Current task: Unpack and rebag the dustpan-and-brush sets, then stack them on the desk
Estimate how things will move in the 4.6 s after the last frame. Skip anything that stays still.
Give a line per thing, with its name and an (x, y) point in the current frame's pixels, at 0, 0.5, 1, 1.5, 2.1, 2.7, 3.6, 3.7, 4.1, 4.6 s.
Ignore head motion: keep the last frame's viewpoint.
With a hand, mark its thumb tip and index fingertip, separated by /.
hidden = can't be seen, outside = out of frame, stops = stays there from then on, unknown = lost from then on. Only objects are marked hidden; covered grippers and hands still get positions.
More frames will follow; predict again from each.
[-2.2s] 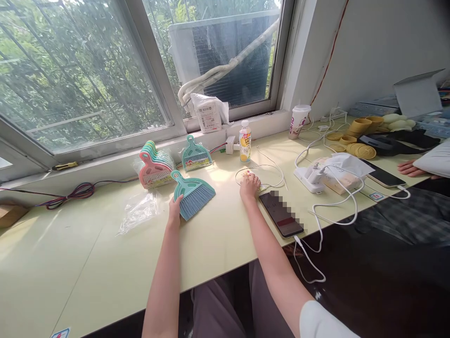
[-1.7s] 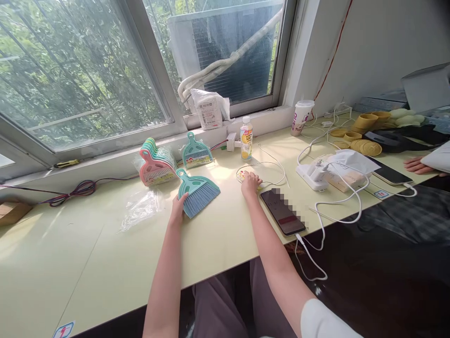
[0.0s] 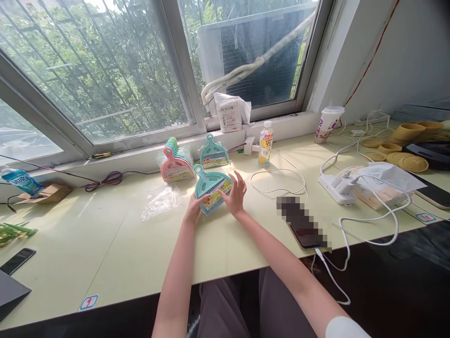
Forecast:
teal dustpan-and-brush set: (212, 187) (215, 185) (208, 198) (211, 198) (216, 185) (217, 182) (218, 181) (219, 180) (220, 181) (211, 189)
colorful paper label: (217, 196) (219, 191) (214, 200) (216, 201) (220, 191) (220, 190) (221, 188) (222, 186) (219, 189) (213, 197)
clear plastic bag: (160, 202) (160, 202) (168, 198) (181, 185) (179, 179) (195, 172) (211, 161) (212, 161) (210, 161) (198, 175)
left hand: (210, 195)/(209, 188) (186, 190)/(185, 187) (172, 197)/(175, 192) (176, 194)/(177, 188) (190, 193)/(166, 187) (203, 201)/(197, 182) (215, 193)/(211, 185) (216, 193)/(211, 184) (215, 193)/(211, 183) (194, 193)/(202, 187)
right hand: (222, 189)/(228, 177) (221, 189)/(221, 189) (215, 197)/(214, 196) (218, 197)/(217, 195) (222, 189)/(222, 187) (222, 188)/(222, 187) (224, 186)/(224, 184) (228, 183)/(227, 181) (228, 185)/(227, 183) (219, 190)/(217, 189)

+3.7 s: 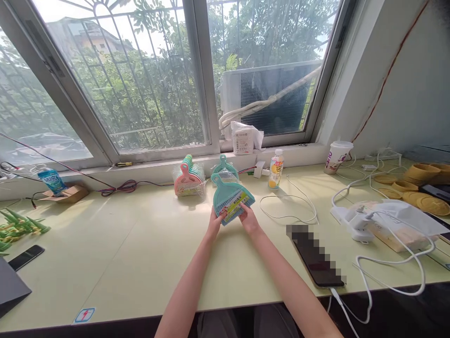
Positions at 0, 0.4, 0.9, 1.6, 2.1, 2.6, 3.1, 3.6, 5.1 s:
teal dustpan-and-brush set: (231, 199) (232, 200) (222, 207) (226, 201) (226, 199) (227, 200) (230, 199) (230, 200) (218, 200)
colorful paper label: (235, 206) (233, 208) (223, 213) (227, 209) (227, 206) (228, 210) (231, 209) (231, 211) (220, 207)
clear plastic bag: (225, 179) (221, 180) (213, 193) (222, 189) (221, 191) (224, 194) (229, 196) (229, 199) (219, 204)
left hand: (227, 212)/(222, 202) (226, 212)/(222, 201) (207, 209)/(214, 204) (219, 213)/(214, 206) (220, 210)/(214, 205) (220, 211)/(212, 207) (226, 215)/(218, 205) unknown
right hand: (240, 203)/(239, 200) (240, 205)/(238, 202) (231, 209)/(228, 207) (232, 208)/(231, 205) (233, 207)/(233, 205) (234, 208)/(234, 205) (238, 203)/(238, 202) (239, 204)/(239, 203) (224, 218)/(229, 211)

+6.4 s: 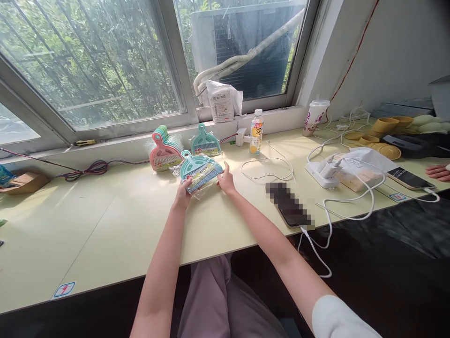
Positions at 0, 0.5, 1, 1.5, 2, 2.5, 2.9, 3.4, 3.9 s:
teal dustpan-and-brush set: (200, 172) (196, 172) (193, 180) (195, 179) (200, 176) (202, 176) (209, 164) (198, 165) (166, 170)
colorful paper label: (202, 177) (199, 175) (195, 181) (196, 182) (203, 179) (205, 181) (209, 169) (198, 173) (168, 178)
clear plastic bag: (200, 175) (197, 176) (193, 180) (195, 180) (199, 177) (202, 176) (210, 165) (198, 166) (167, 171)
left hand: (193, 179)/(192, 173) (188, 180)/(188, 175) (182, 182)/(185, 179) (183, 182)/(190, 179) (193, 186)/(192, 176) (195, 184)/(189, 171) (203, 186)/(200, 174) (184, 181)/(176, 172) (155, 181)/(155, 179)
right hand: (219, 175)/(225, 161) (215, 176)/(218, 164) (210, 178)/(208, 175) (211, 176)/(210, 180) (214, 172)/(213, 173) (216, 176)/(216, 173) (224, 171)/(228, 168) (212, 175)/(218, 168) (185, 172)/(183, 169)

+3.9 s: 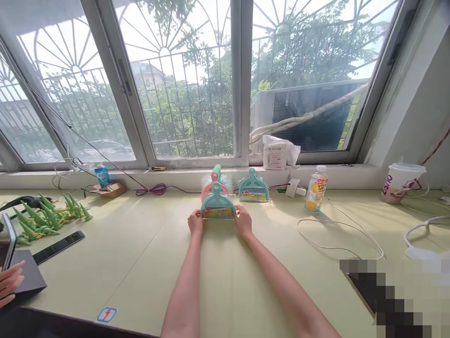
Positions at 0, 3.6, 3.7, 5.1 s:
teal dustpan-and-brush set: (218, 205) (223, 193) stops
colorful paper label: (218, 213) (228, 203) stops
clear plastic bag: (218, 206) (222, 194) stops
teal dustpan: (253, 188) (246, 221) stops
small teal brush with blue bristles: (253, 189) (251, 221) stops
colorful paper label: (253, 197) (252, 234) (252, 234) (257, 229)
clear plastic bag: (253, 190) (250, 224) (250, 225) (241, 216)
left hand: (205, 212)/(205, 210) (237, 221)/(239, 220) (237, 223)/(239, 222) (217, 217)/(221, 216)
right hand: (235, 211)/(233, 208) (268, 220)/(264, 224) (268, 220)/(264, 224) (262, 231)/(264, 227)

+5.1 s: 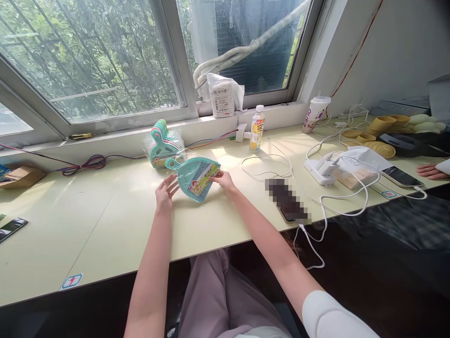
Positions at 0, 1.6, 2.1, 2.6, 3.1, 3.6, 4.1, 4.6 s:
teal dustpan: (196, 177) (195, 180) (202, 188) (200, 189) (188, 192) (189, 195) (197, 198) (221, 191)
small teal brush with blue bristles: (196, 176) (194, 178) (201, 186) (214, 185) (225, 184) (224, 187) (218, 185) (218, 191)
colorful paper label: (204, 178) (243, 164) (255, 169) stops
clear plastic bag: (187, 171) (140, 195) stops
left hand: (164, 178)/(170, 176) (180, 177)/(184, 177) (190, 178)/(197, 178) (187, 179)/(192, 182) (172, 188)/(174, 188) (178, 187)/(176, 190) (184, 187)/(183, 195) (202, 194)/(205, 188)
right hand: (209, 179)/(211, 175) (242, 161)/(230, 168) (205, 175)/(204, 177) unknown

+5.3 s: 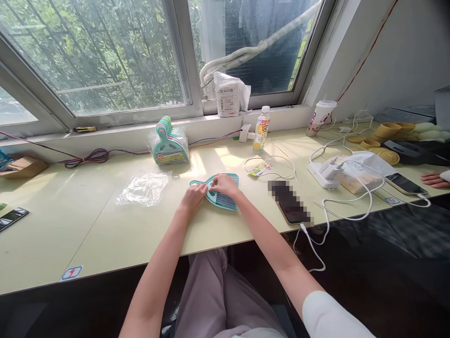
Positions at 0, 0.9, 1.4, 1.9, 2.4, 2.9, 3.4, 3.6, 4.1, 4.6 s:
teal dustpan: (222, 191) (208, 177) (199, 179) (203, 183) (202, 181) (198, 175) (199, 174) (198, 173) (197, 174) (204, 170)
small teal brush with blue bristles: (221, 192) (208, 176) (198, 177) (202, 181) (201, 179) (197, 172) (198, 171) (197, 170) (195, 171) (202, 168)
colorful paper label: (259, 169) (259, 169) (251, 163) (201, 178) (202, 188) (202, 182) (203, 180) (202, 179) (202, 178) (208, 175)
left hand: (202, 191)/(206, 193) (199, 180)/(198, 174) (186, 176)/(187, 175) (186, 175)/(193, 175) (197, 183)/(196, 177) (193, 182)/(191, 176) (194, 181)/(190, 174) (194, 181)/(191, 173) (169, 175)/(162, 170) (170, 187)/(175, 185)
right hand: (210, 190)/(213, 188) (229, 169)/(229, 166) (246, 165)/(239, 161) (215, 180)/(216, 181) (221, 182)/(214, 183) (219, 168)/(221, 161) (210, 177)/(212, 174) (210, 175)/(211, 172) (207, 176)/(209, 173) (213, 175)/(215, 172)

